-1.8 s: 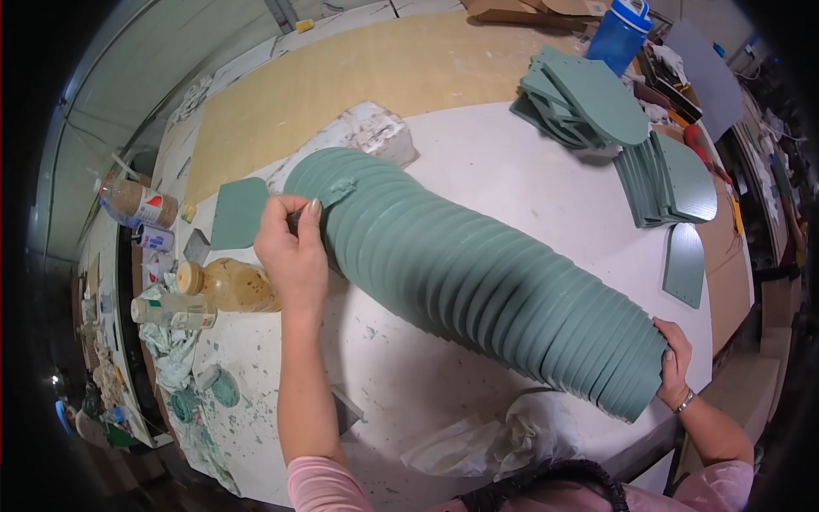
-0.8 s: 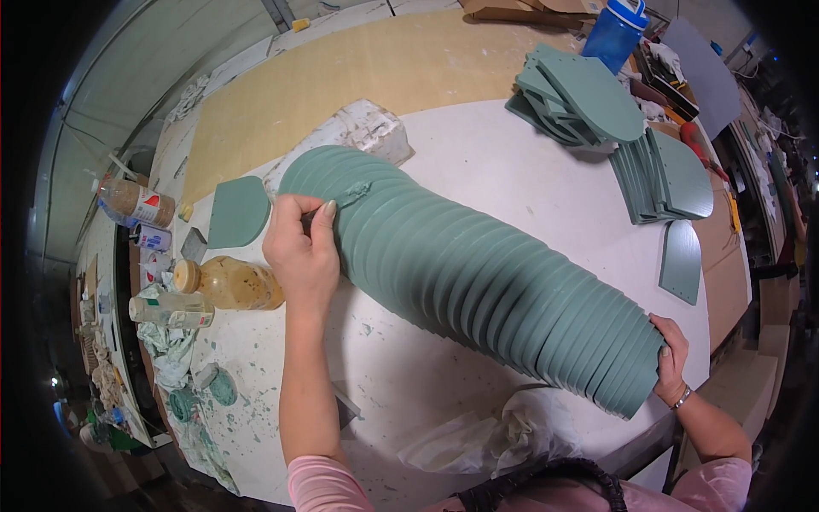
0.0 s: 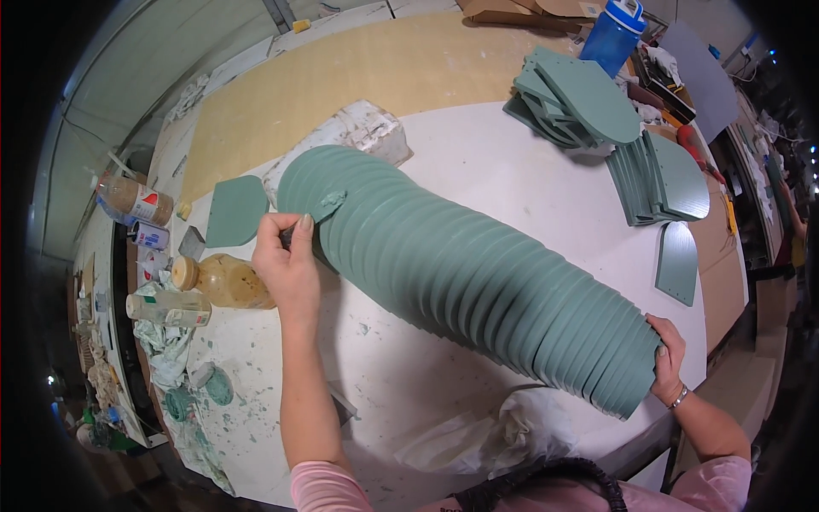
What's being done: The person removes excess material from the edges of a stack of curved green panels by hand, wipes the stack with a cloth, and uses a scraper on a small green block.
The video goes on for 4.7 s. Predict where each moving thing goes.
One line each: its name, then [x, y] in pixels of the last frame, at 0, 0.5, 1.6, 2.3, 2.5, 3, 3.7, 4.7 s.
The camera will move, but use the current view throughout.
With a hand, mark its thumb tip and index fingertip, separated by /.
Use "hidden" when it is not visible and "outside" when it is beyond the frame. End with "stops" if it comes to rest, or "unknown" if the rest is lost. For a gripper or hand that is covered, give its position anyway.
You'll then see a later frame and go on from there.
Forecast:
small scraper blade coated in green putty: [325, 209] [328, 212] [328, 191] [311, 226] [313, 221] [305, 213] [312, 215] [320, 197]
left hand: [307, 216]/[302, 227] [311, 217]/[306, 227] [307, 199]/[299, 208] [282, 234]/[285, 228] [296, 235]/[292, 226] [287, 230]/[291, 227] [291, 225]/[296, 236] [301, 204]/[301, 215]

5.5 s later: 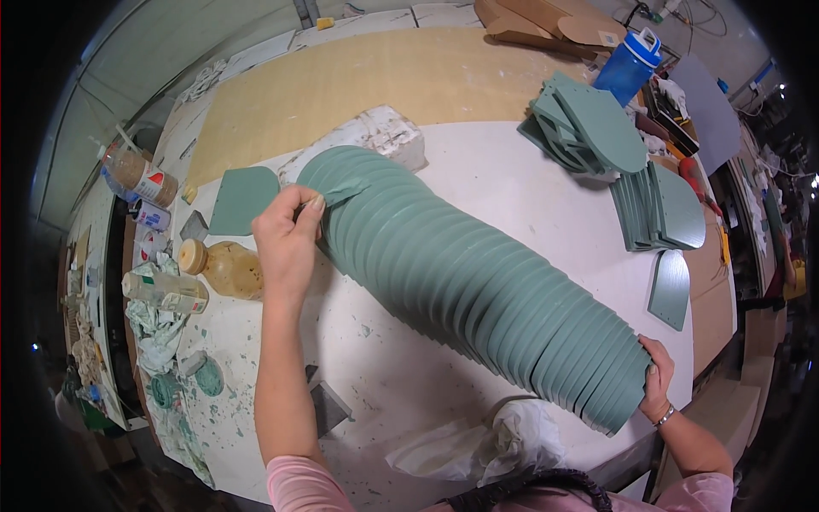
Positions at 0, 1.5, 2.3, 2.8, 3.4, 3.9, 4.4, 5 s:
small scraper blade coated in green putty: [339, 193] [330, 228] [335, 203] [326, 211] [323, 263] [332, 261] [311, 191] [293, 171]
left hand: [320, 198]/[319, 208] [308, 238]/[308, 249] [314, 214]/[309, 224] [305, 218]/[304, 231] [308, 273]/[313, 288] [316, 274]/[320, 284] [293, 204]/[290, 220] [282, 185]/[278, 201]

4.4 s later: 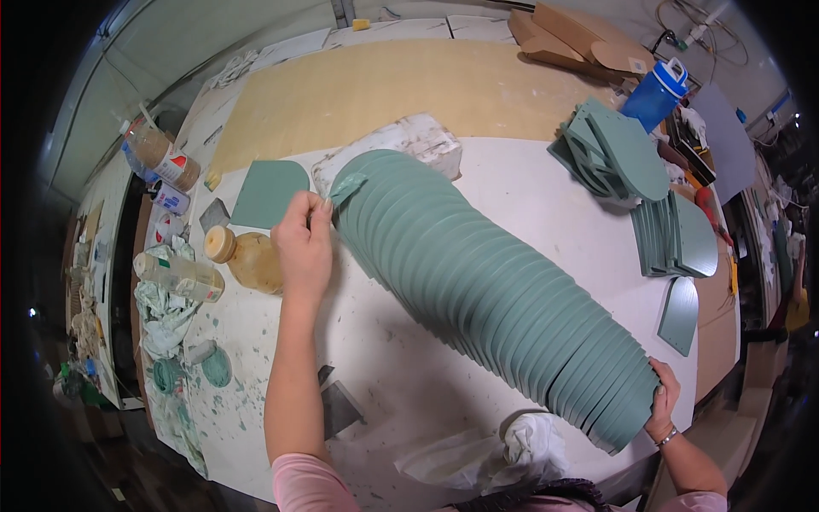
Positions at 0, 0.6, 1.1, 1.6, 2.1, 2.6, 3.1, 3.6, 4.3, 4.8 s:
small scraper blade coated in green putty: [344, 191] [326, 169] [340, 162] [350, 157] [273, 168] [189, 183] [220, 187] [330, 212] [334, 210] [342, 181]
bottle of amber liquid with yellow cap: [253, 259] [253, 259] [253, 259] [253, 259] [253, 259] [228, 270] [229, 275] [215, 270] stops
left hand: [325, 202]/[320, 218] [313, 181]/[308, 198] [323, 169]/[317, 183] [331, 162]/[322, 174] [259, 187]/[253, 198] [182, 205]/[184, 214] [211, 208]/[213, 217] [311, 221]/[303, 230] [316, 219]/[312, 228] [322, 188]/[314, 198]

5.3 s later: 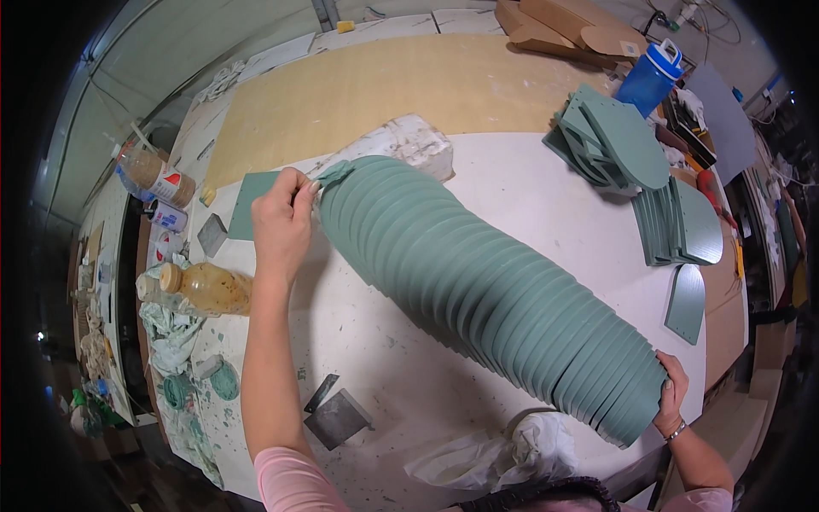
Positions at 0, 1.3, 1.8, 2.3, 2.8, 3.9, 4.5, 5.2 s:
small scraper blade coated in green putty: [331, 177] [305, 219] [308, 219] [311, 207] [313, 199] [325, 238] [326, 235] [328, 216]
left hand: [309, 183]/[302, 194] [293, 234]/[295, 242] [296, 230]/[299, 240] [297, 220]/[300, 229] [298, 212]/[299, 222] [310, 252]/[313, 260] [313, 247]/[317, 256] [309, 231]/[311, 241]

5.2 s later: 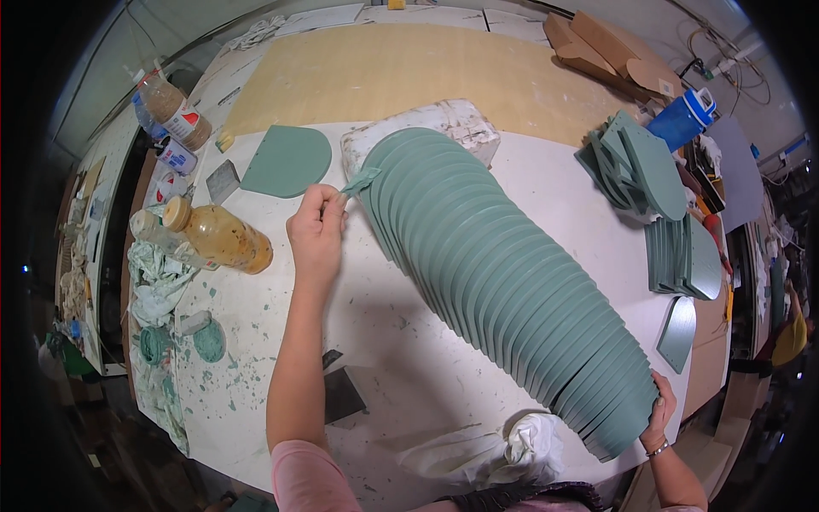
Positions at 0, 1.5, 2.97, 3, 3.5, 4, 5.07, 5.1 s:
small scraper blade coated in green putty: [360, 182] [406, 165] [397, 164] [397, 163] [388, 166] [380, 186] [366, 195] [367, 195]
left hand: [336, 193]/[335, 204] [383, 161]/[366, 173] [378, 161]/[362, 175] [377, 161]/[362, 174] [367, 168]/[357, 180] [349, 199]/[347, 209] stops

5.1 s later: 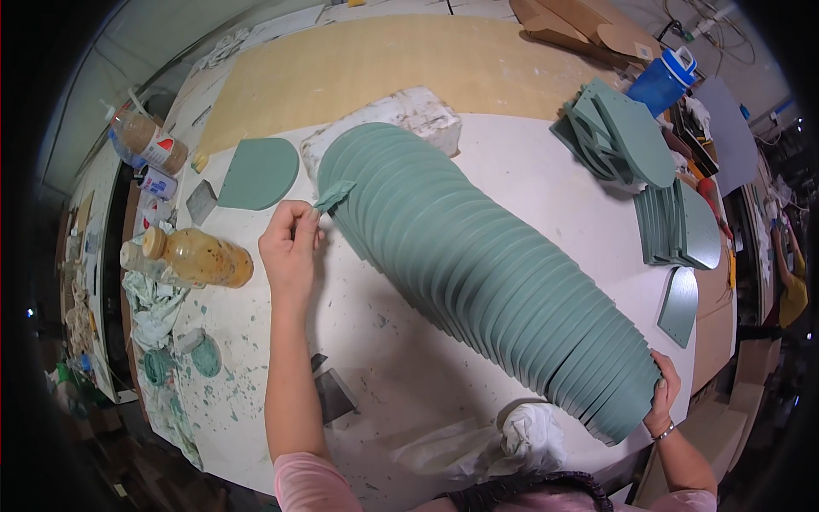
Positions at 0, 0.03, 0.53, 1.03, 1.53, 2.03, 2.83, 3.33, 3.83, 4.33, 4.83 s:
small scraper blade coated in green putty: [331, 197] [333, 198] [343, 203] [367, 201] [357, 214] [358, 209] [396, 227] [419, 218] [401, 208] [414, 221] [415, 224]
left hand: [312, 207]/[315, 215] [312, 207]/[316, 216] [320, 214]/[320, 223] [343, 209]/[338, 218] [333, 219]/[331, 231] [335, 215]/[333, 228] [373, 227]/[364, 241] [402, 218]/[388, 235] [383, 220]/[376, 212] [399, 228]/[387, 219] [398, 228]/[384, 226]

